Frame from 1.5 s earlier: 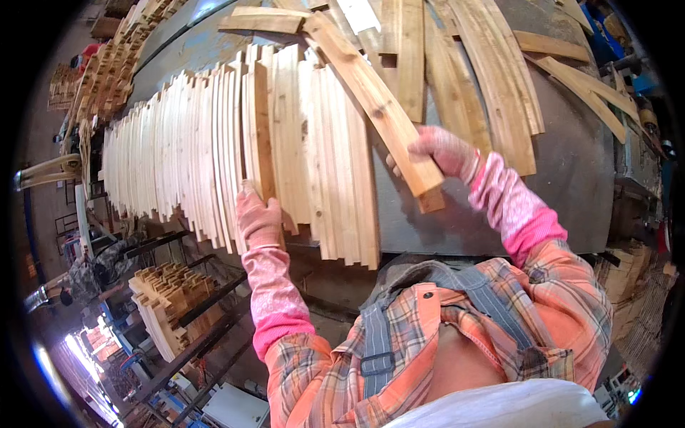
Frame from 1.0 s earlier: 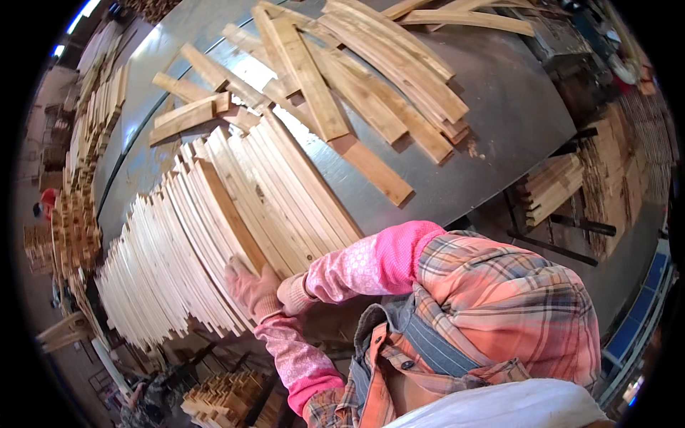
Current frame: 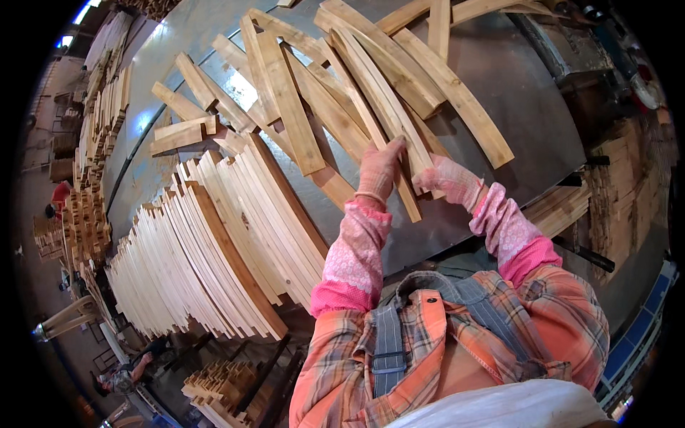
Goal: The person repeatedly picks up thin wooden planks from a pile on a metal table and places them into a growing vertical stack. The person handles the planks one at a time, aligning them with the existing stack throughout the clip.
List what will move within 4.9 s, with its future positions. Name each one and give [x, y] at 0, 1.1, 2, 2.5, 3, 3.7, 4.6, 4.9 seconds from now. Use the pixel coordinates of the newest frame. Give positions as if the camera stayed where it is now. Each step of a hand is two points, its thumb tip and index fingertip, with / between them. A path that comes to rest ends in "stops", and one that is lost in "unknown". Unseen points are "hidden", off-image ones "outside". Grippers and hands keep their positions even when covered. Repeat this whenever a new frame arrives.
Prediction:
bunch of curved wooden planks: [377, 107] [270, 243] [261, 248] [261, 248] hidden hidden [289, 203] [279, 219]
narrow curved wooden plank: hidden [228, 238] [212, 353] [202, 411] [185, 416] [205, 420] hidden hidden
left hand: [396, 140]/[395, 140] [258, 271]/[227, 265] [237, 357]/[216, 351] [207, 407]/[204, 407] [249, 410]/[246, 408] [261, 401]/[262, 398] [262, 358]/[249, 346] [287, 309]/[269, 295]
right hand: [416, 182]/[407, 166] [339, 299]/[321, 282] [269, 300]/[281, 286] [234, 391]/[221, 383] [176, 395]/[176, 391] [198, 405]/[196, 402] [331, 211]/[348, 185] [321, 261]/[322, 248]

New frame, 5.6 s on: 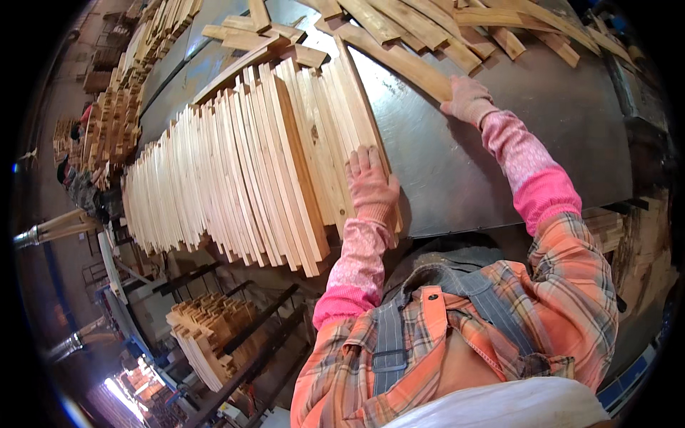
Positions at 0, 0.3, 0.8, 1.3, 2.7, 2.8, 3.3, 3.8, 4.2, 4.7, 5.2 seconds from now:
curved wooden plank: [391, 59] [446, 100] [371, 131] [371, 131] hidden hidden hidden hidden hidden hidden hidden
pair of brownish wooden planks: hidden hidden hidden hidden hidden hidden [495, 16] [484, 54] [489, 59] [494, 47] [508, 54]
left hand: [393, 177]/[370, 147] [393, 177]/[373, 148] [395, 184]/[372, 156] [450, 129]/[438, 120] [407, 11]/[393, 9] [401, 20]/[383, 17] [400, 56]/[389, 56] [379, 80]/[364, 80] [501, 130]/[481, 103] [496, 113]/[470, 97] [538, 112]/[529, 123]
right hand: [448, 106]/[455, 85] [494, 171]/[497, 156] [430, 214]/[431, 199] [554, 45]/[557, 21] outside outside [494, 8]/[504, 11] [497, 86]/[503, 84] [498, 103]/[498, 85] [489, 97]/[490, 90] [523, 88]/[514, 94]

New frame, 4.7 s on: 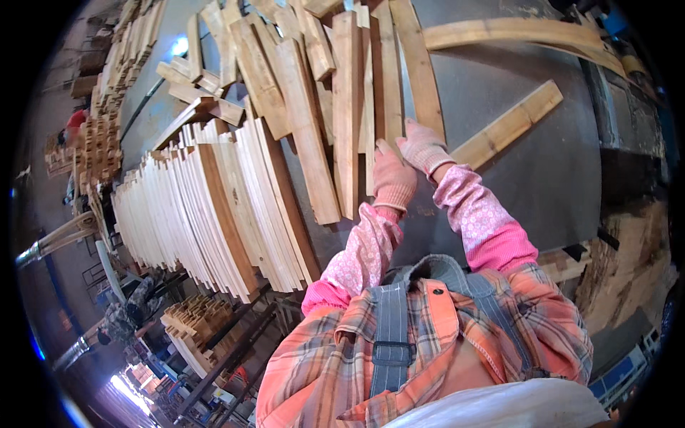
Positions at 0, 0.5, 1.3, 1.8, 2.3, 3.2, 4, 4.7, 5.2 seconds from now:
pair of brownish wooden planks: [412, 75] [416, 91] [231, 263] [183, 318] [162, 328] [184, 336] hidden hidden hidden
pair of curved wooden planks: [326, 123] [326, 123] hidden hidden hidden hidden hidden [253, 129] [277, 168]
left hand: [405, 159]/[378, 143] [440, 169]/[431, 179] [238, 281]/[238, 276] [203, 327]/[193, 325] [162, 329]/[162, 326] [187, 357]/[188, 356] [150, 333]/[152, 334] [189, 286]/[189, 282] [223, 283]/[222, 277]
right hand: [400, 139]/[409, 126] [435, 131]/[431, 133] [290, 279]/[281, 289] [215, 313]/[211, 306] [157, 305]/[144, 299] [185, 296]/[181, 288] [195, 306]/[196, 298] [273, 189]/[296, 173] [290, 213]/[298, 207]

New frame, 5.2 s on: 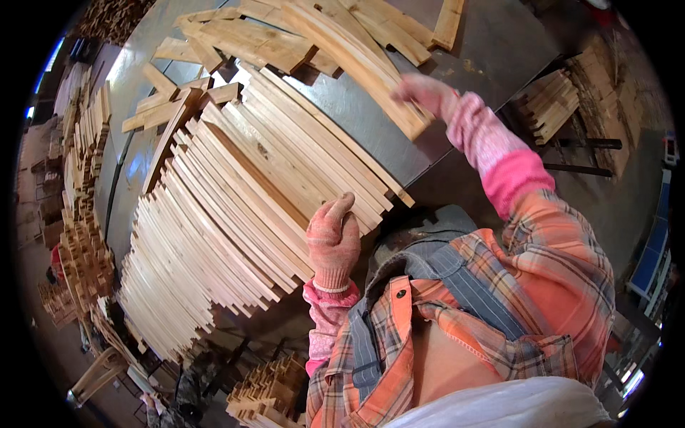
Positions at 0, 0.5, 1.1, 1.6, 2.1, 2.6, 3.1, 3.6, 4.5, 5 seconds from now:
pair of curved wooden planks: [359, 62] [410, 116] [375, 127] [344, 124] [305, 131] [305, 131] [305, 131] [305, 131] hidden hidden
curved wooden plank: hidden hidden hidden [329, 39] [320, 110] [320, 121] [309, 111] [324, 125] [321, 140] [321, 140]
pair of long curved wooden planks: [169, 139] [169, 139] [169, 139] [169, 139] [169, 139] [169, 139] [169, 139] [169, 139] [177, 156] [336, 79]
left hand: [350, 217]/[350, 199] [356, 193]/[358, 178] [355, 164]/[352, 148] [374, 132]/[338, 118] [390, 144]/[348, 137] [398, 175]/[356, 178] [389, 176]/[371, 162] [393, 188]/[363, 177] [406, 191]/[380, 181] [381, 201]/[346, 188]
right hand: [391, 94]/[389, 98] [471, 154]/[429, 152] [423, 183]/[419, 176] [358, 98]/[366, 79] [351, 145]/[356, 138] [338, 138]/[355, 140] [354, 146]/[366, 146] [348, 156]/[364, 155] [205, 113]/[203, 107] [420, 86]/[415, 87]

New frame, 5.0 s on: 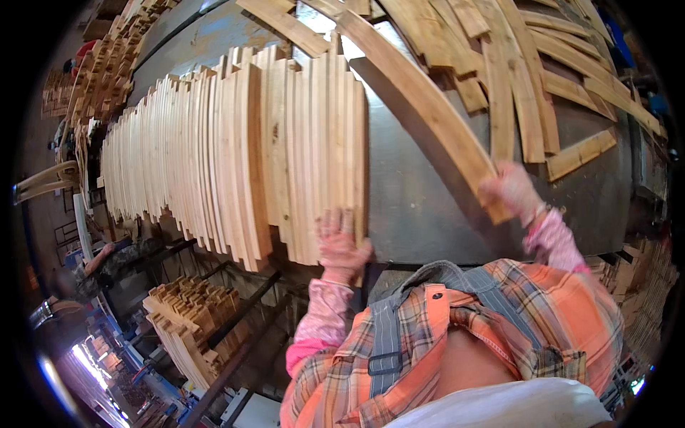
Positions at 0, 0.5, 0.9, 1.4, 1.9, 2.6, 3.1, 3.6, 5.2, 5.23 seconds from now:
pair of long curved wooden planks: [423, 105] [375, 162] [347, 136] [347, 136] hidden hidden hidden hidden hidden hidden
thick wooden plank: hidden hidden hidden hidden [384, 16] [400, 113] [399, 141] [390, 144] hidden hidden
curved wooden plank: hidden hidden hidden outside outside [460, 93] [418, 141] [404, 144] hidden hidden
long flat wooden plank: [500, 96] [500, 96] [500, 96] [500, 96] [500, 96] [500, 96] [493, 99] [424, 156] [382, 190] [379, 192]
left hand: [367, 242]/[348, 209] [403, 213]/[384, 184] [374, 206]/[352, 176] [411, 174]/[399, 149] [412, 38]/[382, 37] [425, 205]/[412, 191] [435, 187]/[387, 157] [426, 185]/[379, 158] [270, 194]/[250, 189] [274, 192]/[252, 187]
right hand: [484, 186]/[480, 179] [411, 270]/[427, 223] [384, 246]/[385, 226] [416, 63]/[439, 45] [455, 27]/[468, 10] [478, 188]/[472, 149] [473, 139]/[500, 113] [423, 230]/[421, 206] [406, 239]/[407, 239] [401, 241]/[403, 240]

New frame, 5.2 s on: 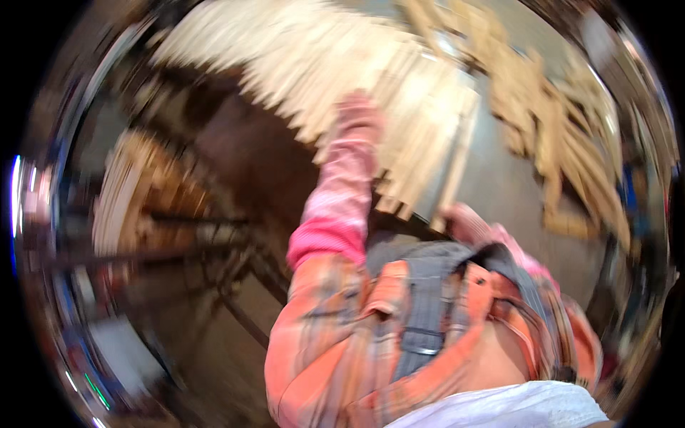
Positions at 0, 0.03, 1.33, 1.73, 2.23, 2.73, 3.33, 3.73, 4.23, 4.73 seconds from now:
bundle of several wooden planks: hidden hidden [580, 179] [569, 203] [563, 220] [509, 174] [467, 174] [464, 179] [457, 173] [516, 133]
left hand: [379, 109]/[362, 97] [388, 109]/[372, 95] [588, 213]/[587, 223] [586, 202]/[583, 215] [573, 204]/[573, 211] [504, 150]/[511, 158] [478, 158]/[482, 170] [462, 200]/[450, 193] [477, 167]/[463, 160] [528, 145]/[530, 124]
right hand: [445, 215]/[443, 219] [441, 214]/[439, 218] [604, 181]/[607, 188] [586, 217]/[585, 226] [582, 230]/[573, 238] [540, 185]/[544, 191] [492, 181]/[491, 186] [492, 184]/[493, 187] [484, 155]/[483, 165] [546, 146]/[546, 136]

